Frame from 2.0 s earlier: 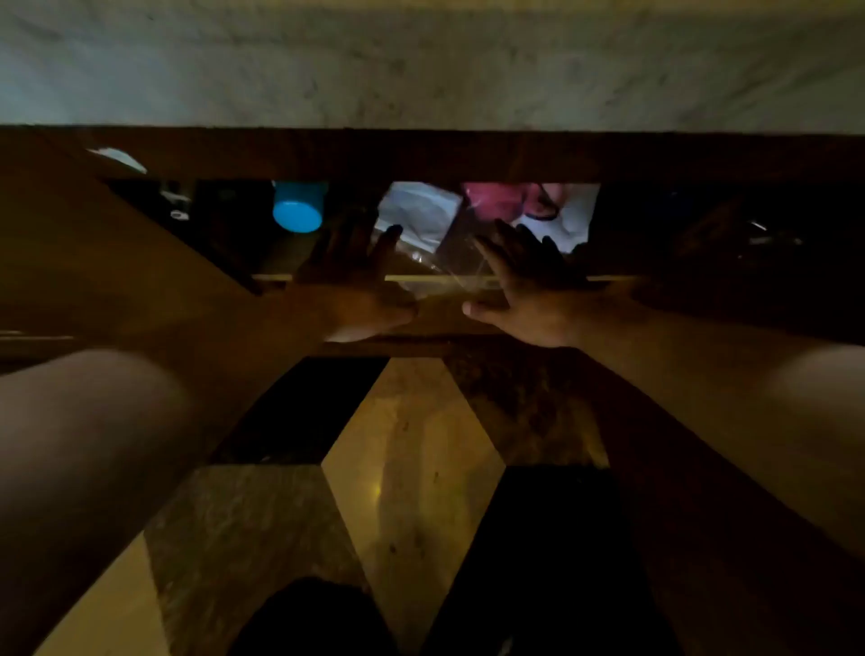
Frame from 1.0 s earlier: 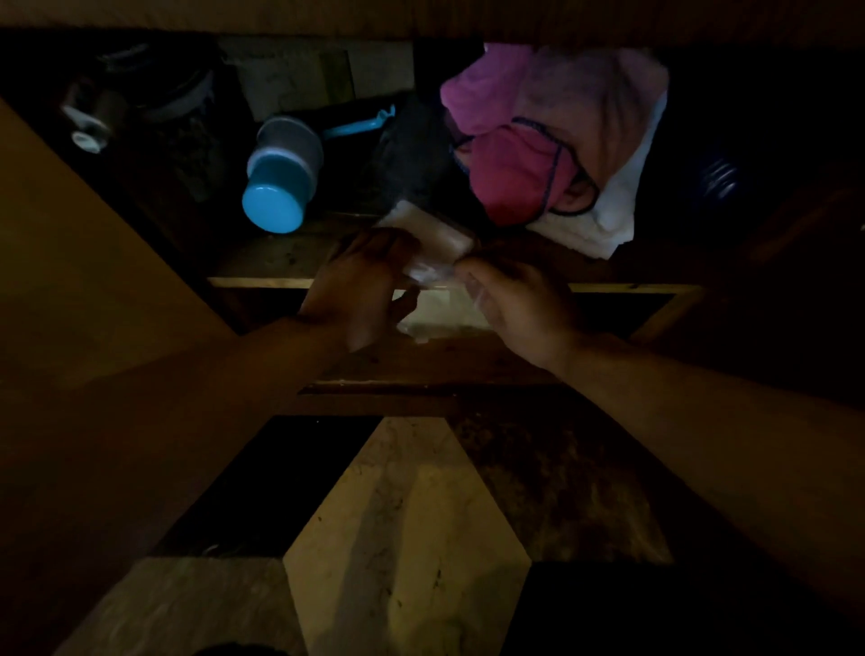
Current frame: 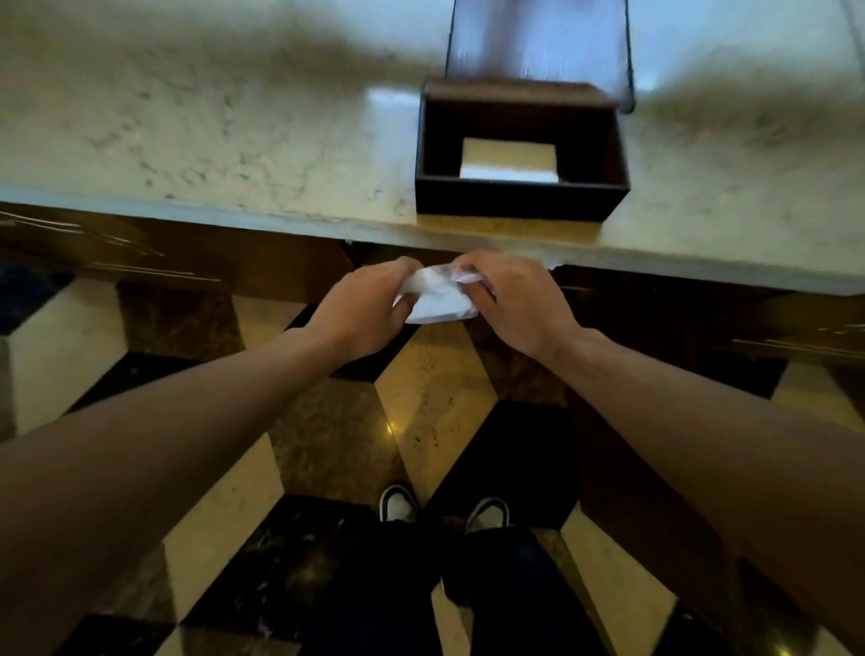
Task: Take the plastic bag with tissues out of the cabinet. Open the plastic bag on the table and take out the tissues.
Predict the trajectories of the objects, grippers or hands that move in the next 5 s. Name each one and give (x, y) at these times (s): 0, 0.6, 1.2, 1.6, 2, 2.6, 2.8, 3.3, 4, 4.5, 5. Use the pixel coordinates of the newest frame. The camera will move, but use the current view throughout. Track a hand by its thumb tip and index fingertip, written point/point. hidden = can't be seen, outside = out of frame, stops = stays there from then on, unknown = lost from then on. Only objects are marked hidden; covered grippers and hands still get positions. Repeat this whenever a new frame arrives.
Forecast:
clear plastic zip bag: (441, 293) (339, 210) (358, 94) (344, 63) (348, 61) (321, 6) (322, 2) (321, 4) (323, 21) outside (343, 4)
stack of white tissues: (438, 298) (324, 228) (345, 112) (332, 84) (336, 76) (319, 35) (321, 32) (319, 36) (317, 33) (325, 9) (336, 10)
left hand: (415, 292)/(420, 263) (313, 173)/(297, 193) (325, 91)/(323, 95) (316, 76)/(318, 100) (328, 68)/(337, 71) outside/(327, 3) outside/(329, 7) outside/(334, 13) outside/(317, 13) outside (295, 11)/(263, 20)
right hand: (465, 271)/(453, 262) (355, 130)/(381, 157) (378, 26)/(382, 51) outside/(350, 13) outside/(352, 22) outside outside outside/(334, 8) (323, 5)/(337, 37) outside outside

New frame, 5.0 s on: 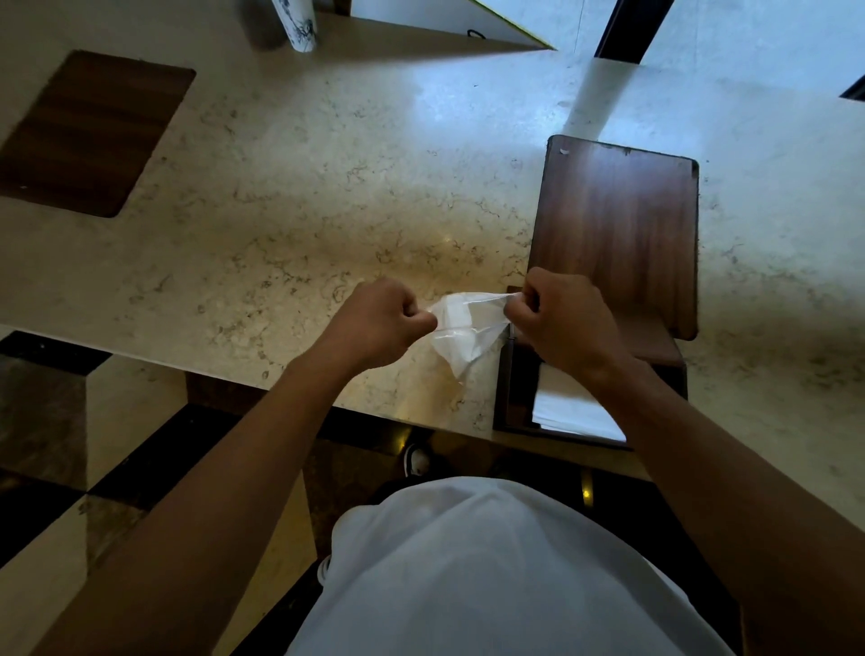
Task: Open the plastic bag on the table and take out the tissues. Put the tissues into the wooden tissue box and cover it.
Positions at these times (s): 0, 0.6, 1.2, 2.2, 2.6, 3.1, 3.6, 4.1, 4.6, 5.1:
clear plastic zip bag: (468, 329) (478, 326) (459, 317) (482, 301) (479, 313) (479, 314) (481, 310) (413, 301) (387, 316) (431, 327)
stack of white tissues: (462, 337) (467, 343) (454, 328) (451, 307) (458, 319) (466, 317) (490, 307) (530, 303) (530, 307) (515, 325)
left hand: (425, 316)/(402, 336) (458, 302)/(460, 332) (444, 281)/(450, 317) (441, 313)/(452, 290) (451, 322)/(452, 302) (453, 316)/(452, 304) (438, 317)/(438, 319) (376, 316)/(377, 313) (371, 336)/(370, 338) (435, 373)/(437, 397)
right hand: (514, 296)/(527, 312) (489, 267)/(483, 263) (459, 310)/(465, 267) (523, 298)/(508, 304) (503, 307)/(493, 310) (497, 318)/(498, 316) (520, 305)/(517, 306) (562, 300)/(553, 288) (557, 305)/(554, 294) (538, 321)/(536, 311)

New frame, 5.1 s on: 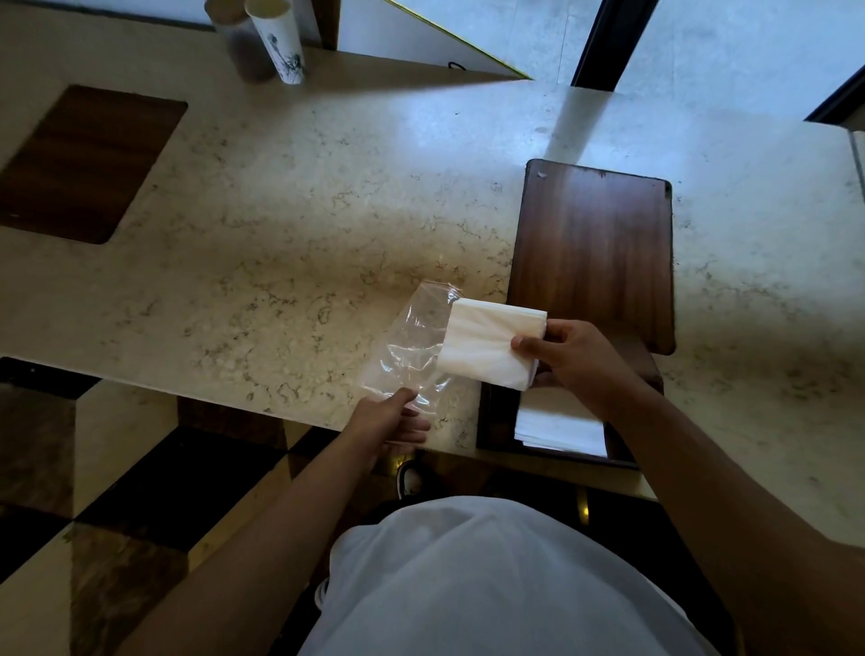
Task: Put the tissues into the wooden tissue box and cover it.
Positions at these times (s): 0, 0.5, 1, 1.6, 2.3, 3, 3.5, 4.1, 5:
stack of white tissues: (492, 344) (487, 339) (499, 371) (593, 405) (605, 418) (608, 411) (608, 411) (608, 411) hidden
wooden tissue box: (568, 406) (568, 406) (568, 406) (568, 406) (568, 406) (568, 406) (570, 386) (582, 368) (582, 400)
left hand: (417, 392)/(420, 416) (417, 319)/(438, 364) (471, 360)/(477, 353) (537, 379)/(534, 377) (541, 389)/(544, 399) (530, 367)/(531, 376) (493, 342)/(486, 343) (496, 312)/(504, 311) (481, 376)/(490, 362)
right hand: (513, 340)/(511, 329) (516, 334)/(508, 322) (525, 380)/(520, 364) (600, 403)/(592, 395) (603, 414)/(600, 425) (627, 393)/(618, 398) (654, 355)/(646, 352) (682, 342)/(680, 339) (681, 400)/(665, 405)

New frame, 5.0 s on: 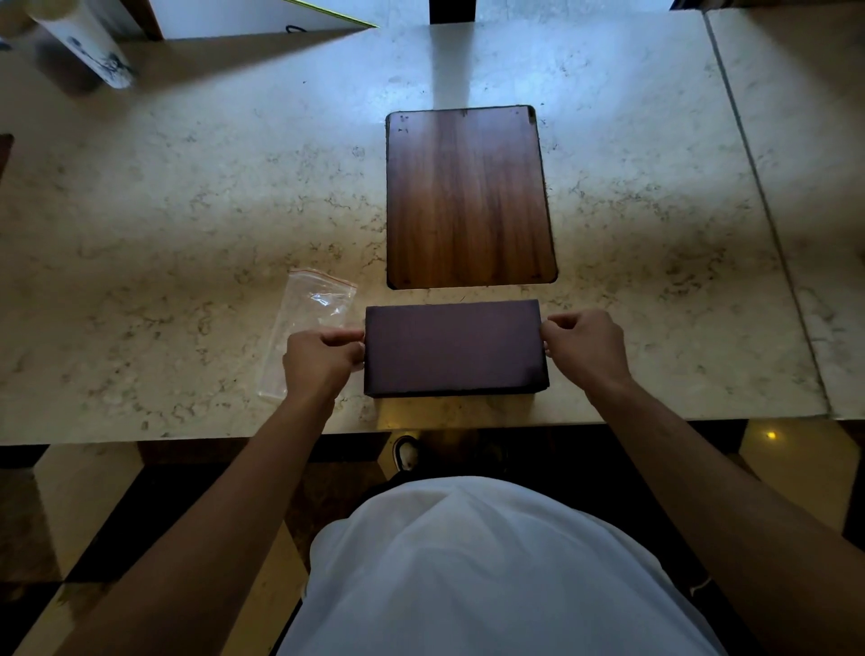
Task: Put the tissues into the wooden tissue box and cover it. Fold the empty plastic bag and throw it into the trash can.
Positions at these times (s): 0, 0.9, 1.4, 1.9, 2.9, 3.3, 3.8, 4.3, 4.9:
clear plastic zip bag: (308, 319) (308, 319) (308, 319) (308, 319) (308, 319) (308, 319) (308, 319) (149, 327) (57, 315)
left hand: (357, 350)/(361, 334) (357, 334)/(370, 349) (355, 285)/(375, 324) (371, 323)/(364, 304) (367, 330)/(365, 309) (297, 312)/(297, 303) (259, 338)/(257, 328) (270, 339)/(275, 348) (250, 318)/(247, 329)
right hand: (547, 325)/(537, 334) (543, 303)/(526, 331) (555, 280)/(533, 310) (538, 311)/(548, 287) (535, 316)/(545, 279) (437, 292)/(434, 261) (325, 325)/(333, 316) (325, 332)/(330, 338) (319, 301)/(316, 302)

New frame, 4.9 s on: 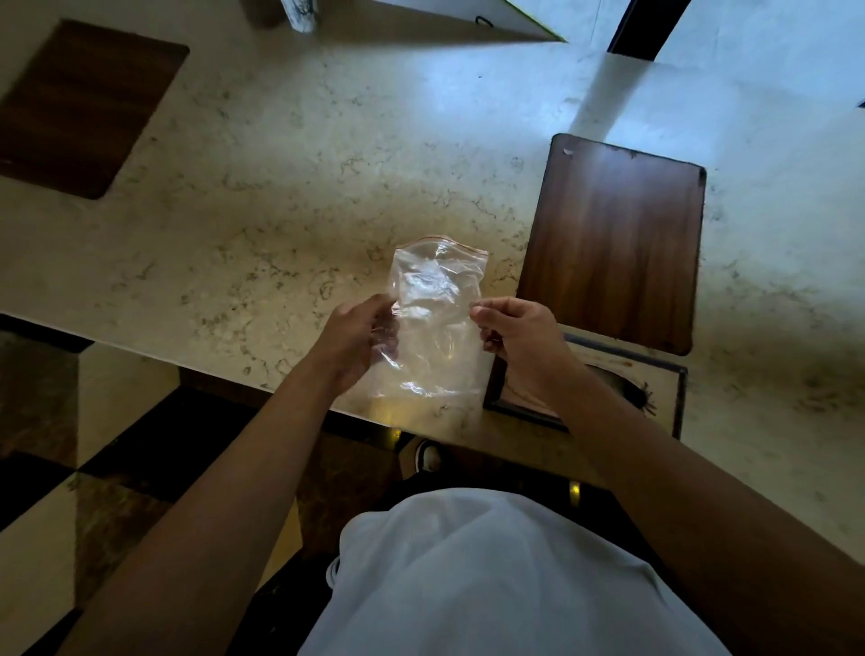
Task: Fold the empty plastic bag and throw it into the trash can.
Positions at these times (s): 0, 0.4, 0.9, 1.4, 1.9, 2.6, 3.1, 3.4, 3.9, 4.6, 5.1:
clear plastic zip bag: (432, 319) (501, 322) (543, 344) (557, 345) (578, 344) (615, 365) (686, 437) (806, 551) outside outside (663, 608)
left hand: (397, 305)/(393, 316) (449, 303)/(455, 313) (487, 324)/(500, 322) (500, 309)/(527, 313) (515, 309)/(547, 315) (588, 353)/(587, 345) (670, 420)/(675, 418) (761, 505)/(765, 507) outside (724, 622)/(728, 628) (671, 593)/(663, 584)
right hand: (474, 311)/(469, 311) (555, 318)/(546, 315) (593, 333)/(573, 320) (609, 318)/(590, 326) (644, 316)/(625, 319) (645, 381)/(660, 352) (719, 462)/(707, 449) (820, 578)/(831, 568) outside outside (670, 626)/(661, 626)

